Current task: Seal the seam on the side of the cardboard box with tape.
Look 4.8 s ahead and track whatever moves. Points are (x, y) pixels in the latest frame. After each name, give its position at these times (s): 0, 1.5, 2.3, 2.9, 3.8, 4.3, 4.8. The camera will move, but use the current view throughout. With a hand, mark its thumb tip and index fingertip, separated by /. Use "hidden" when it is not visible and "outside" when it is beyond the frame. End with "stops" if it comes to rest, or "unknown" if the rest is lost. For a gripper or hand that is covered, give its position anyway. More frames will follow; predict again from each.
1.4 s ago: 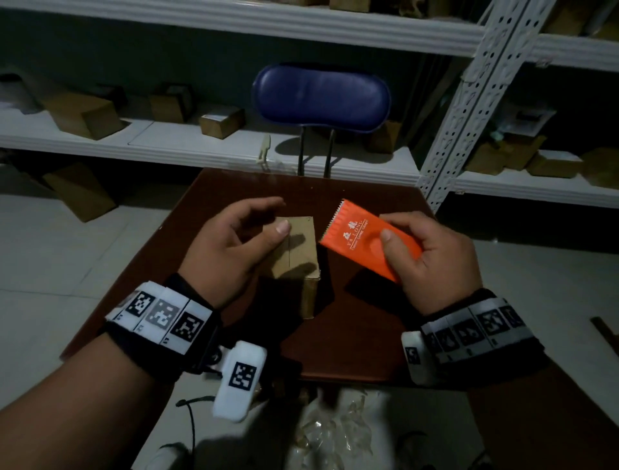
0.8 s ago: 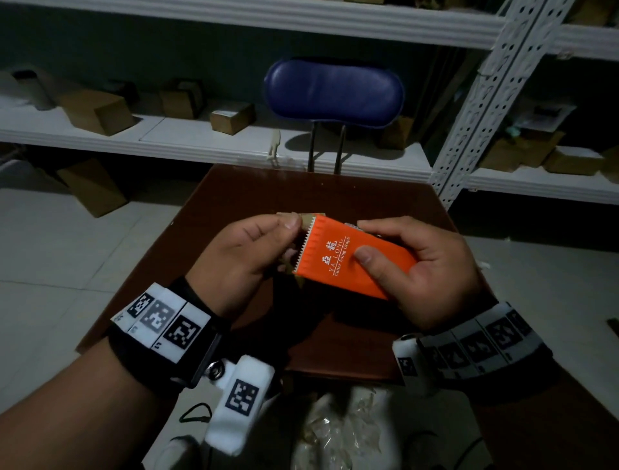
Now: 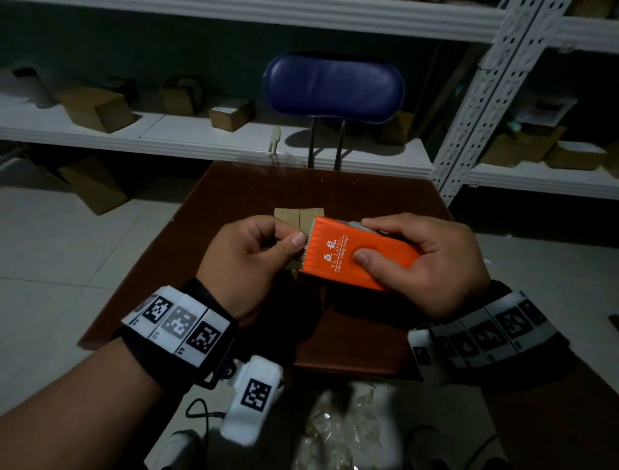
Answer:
small cardboard box: (298, 242) (298, 242) (298, 242) (303, 253) (321, 247) stops
orange tape dispenser with tape roll: (356, 255) (386, 268) (374, 269) (373, 268) (394, 266) (400, 264) (382, 264)
left hand: (300, 236)/(301, 245) (259, 264)/(260, 271) (265, 269)/(257, 270) (313, 279)/(309, 221) (315, 276)/(310, 244) stops
right hand: (359, 254)/(363, 220) (391, 271)/(387, 242) (374, 272)/(374, 245) (373, 272)/(374, 244) (394, 274)/(397, 241) (399, 272)/(402, 241) (372, 259)/(384, 243)

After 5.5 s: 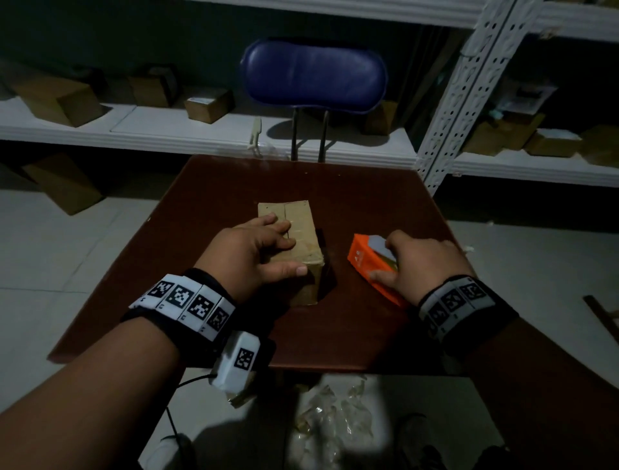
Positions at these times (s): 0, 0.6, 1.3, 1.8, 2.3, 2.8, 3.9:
small cardboard box: (295, 251) (296, 259) (297, 267) (286, 270) (285, 272) (284, 276) (282, 277)
orange tape dispenser with tape roll: (381, 264) (404, 272) stops
left hand: (300, 274)/(294, 243) (303, 289)/(297, 253) (287, 296)/(297, 263) (288, 313)/(273, 238) (272, 313)/(269, 242) (247, 320)/(236, 307) (242, 301)/(241, 297)
right hand: (368, 271)/(387, 247) (323, 277)/(333, 251) (321, 285)/(335, 289) (313, 298)/(330, 291) (313, 301)/(331, 292) (320, 300)/(325, 287) (322, 289)/(324, 287)

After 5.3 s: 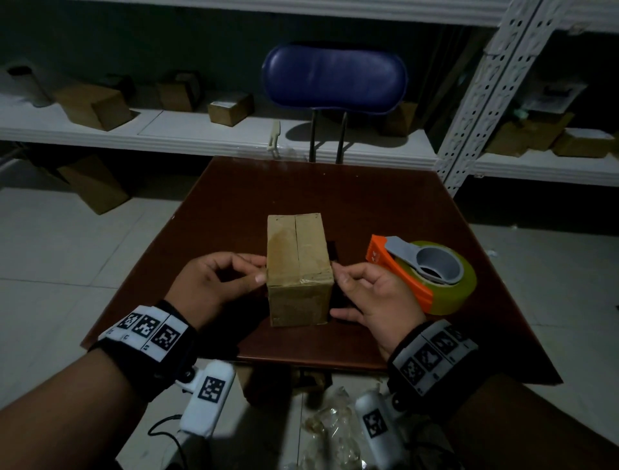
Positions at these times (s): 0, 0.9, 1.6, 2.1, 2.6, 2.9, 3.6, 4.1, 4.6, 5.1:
left hand: (261, 283)/(257, 280) (275, 297)/(277, 277) (280, 290)/(278, 282) (289, 277)/(279, 279) (294, 267)/(263, 263) (293, 265)/(270, 252) (275, 237)/(262, 228) (296, 249)/(275, 231) (291, 241)/(271, 231) (303, 270)/(292, 237)
right hand: (338, 275)/(336, 280) (321, 287)/(323, 272) (316, 280)/(317, 276) (315, 264)/(320, 272) (317, 263)/(333, 257) (306, 265)/(321, 242) (327, 234)/(325, 232) (308, 257)/(303, 239) (325, 242)/(319, 233) (313, 268)/(322, 236)

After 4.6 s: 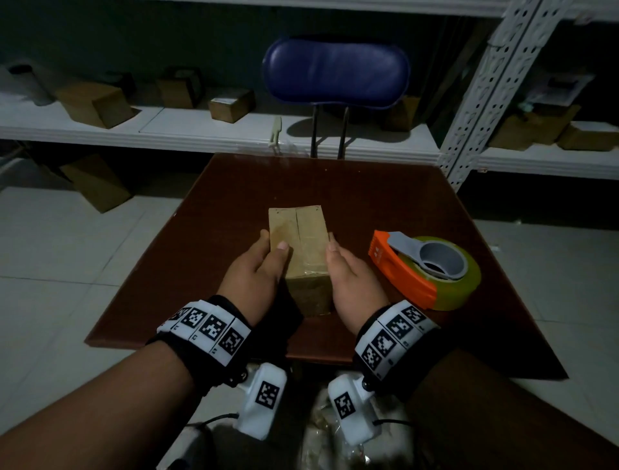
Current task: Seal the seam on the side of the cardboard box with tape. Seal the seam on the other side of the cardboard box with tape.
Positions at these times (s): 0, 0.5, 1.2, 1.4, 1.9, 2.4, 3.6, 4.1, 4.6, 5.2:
small cardboard box: (301, 258) (299, 257) (299, 258) (299, 260) (304, 267) (301, 262) (311, 245) stops
orange tape dispenser with tape roll: (426, 268) (426, 268) (426, 268) (426, 268) (426, 268) (426, 268) (401, 259) (413, 258) (407, 212) (368, 251)
left hand: (293, 236)/(273, 226) (305, 265)/(294, 232) (304, 271)/(301, 238) (291, 263)/(293, 235) (285, 266)/(290, 247) (276, 231)/(247, 240) (285, 233)/(276, 222) (278, 211)/(263, 207) (295, 192)/(309, 203) (311, 228)/(307, 241)
right hand: (327, 236)/(321, 229) (315, 262)/(324, 231) (315, 270)/(326, 233) (341, 246)/(345, 223) (343, 242)/(342, 238) (330, 247)/(361, 214) (381, 232)/(398, 230) (402, 268)/(414, 238) (419, 198)/(417, 191) (384, 241)/(375, 219)

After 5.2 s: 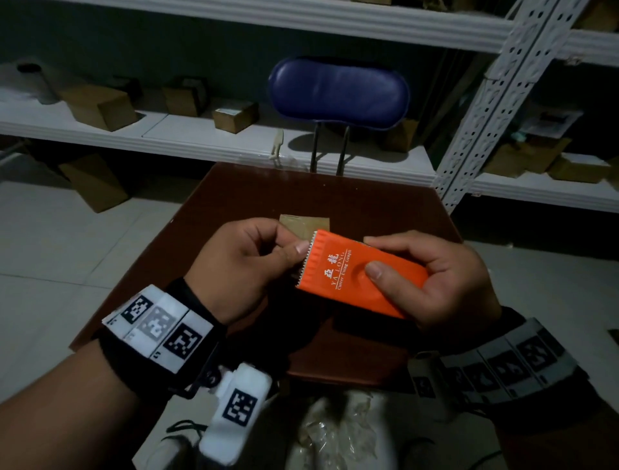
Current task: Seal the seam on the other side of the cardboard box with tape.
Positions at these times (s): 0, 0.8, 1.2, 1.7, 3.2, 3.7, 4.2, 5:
orange tape dispenser with tape roll: (360, 274) (373, 279) (376, 280) (387, 284) (401, 284) (412, 281) (426, 277) (428, 269)
left hand: (306, 247)/(301, 259) (277, 253)/(269, 264) (276, 255)/(271, 265) (275, 260)/(268, 271) (310, 285)/(326, 225) (315, 301)/(344, 256) (322, 245)/(355, 296) (290, 260)/(296, 257)
right hand: (376, 266)/(369, 243) (385, 274)/(379, 248) (387, 279)/(381, 252) (398, 285)/(391, 256) (414, 287)/(404, 244) unknown

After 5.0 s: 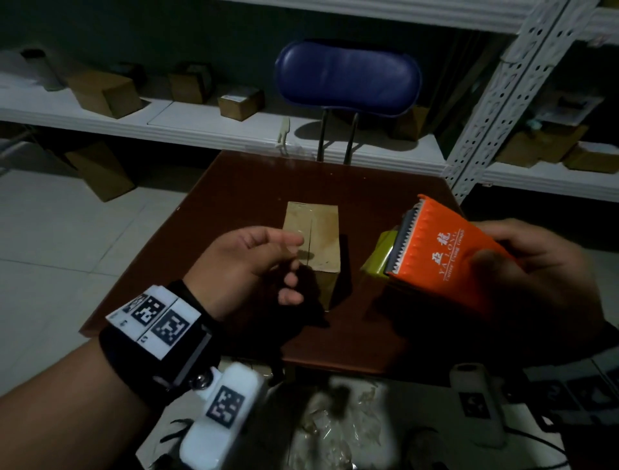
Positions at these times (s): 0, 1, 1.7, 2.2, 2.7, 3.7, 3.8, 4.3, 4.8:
small cardboard box: (314, 252) (314, 252) (314, 252) (314, 252) (319, 246) (325, 249) stops
orange tape dispenser with tape roll: (445, 256) (404, 276) (399, 280) (390, 273) (386, 272) (408, 273) (410, 271) (415, 270) (420, 269)
left hand: (298, 247)/(305, 244) (275, 251)/(266, 255) (266, 259)/(253, 265) (266, 262)/(252, 259) (325, 273)/(326, 224) (326, 271)/(321, 245) stops
right hand: (501, 241)/(465, 219) (416, 279)/(409, 246) (397, 288)/(399, 252) (391, 281)/(390, 245) (383, 282)/(386, 246) (405, 282)/(407, 242) (407, 282)/(410, 242) (414, 282)/(413, 244) (417, 276)/(417, 243)

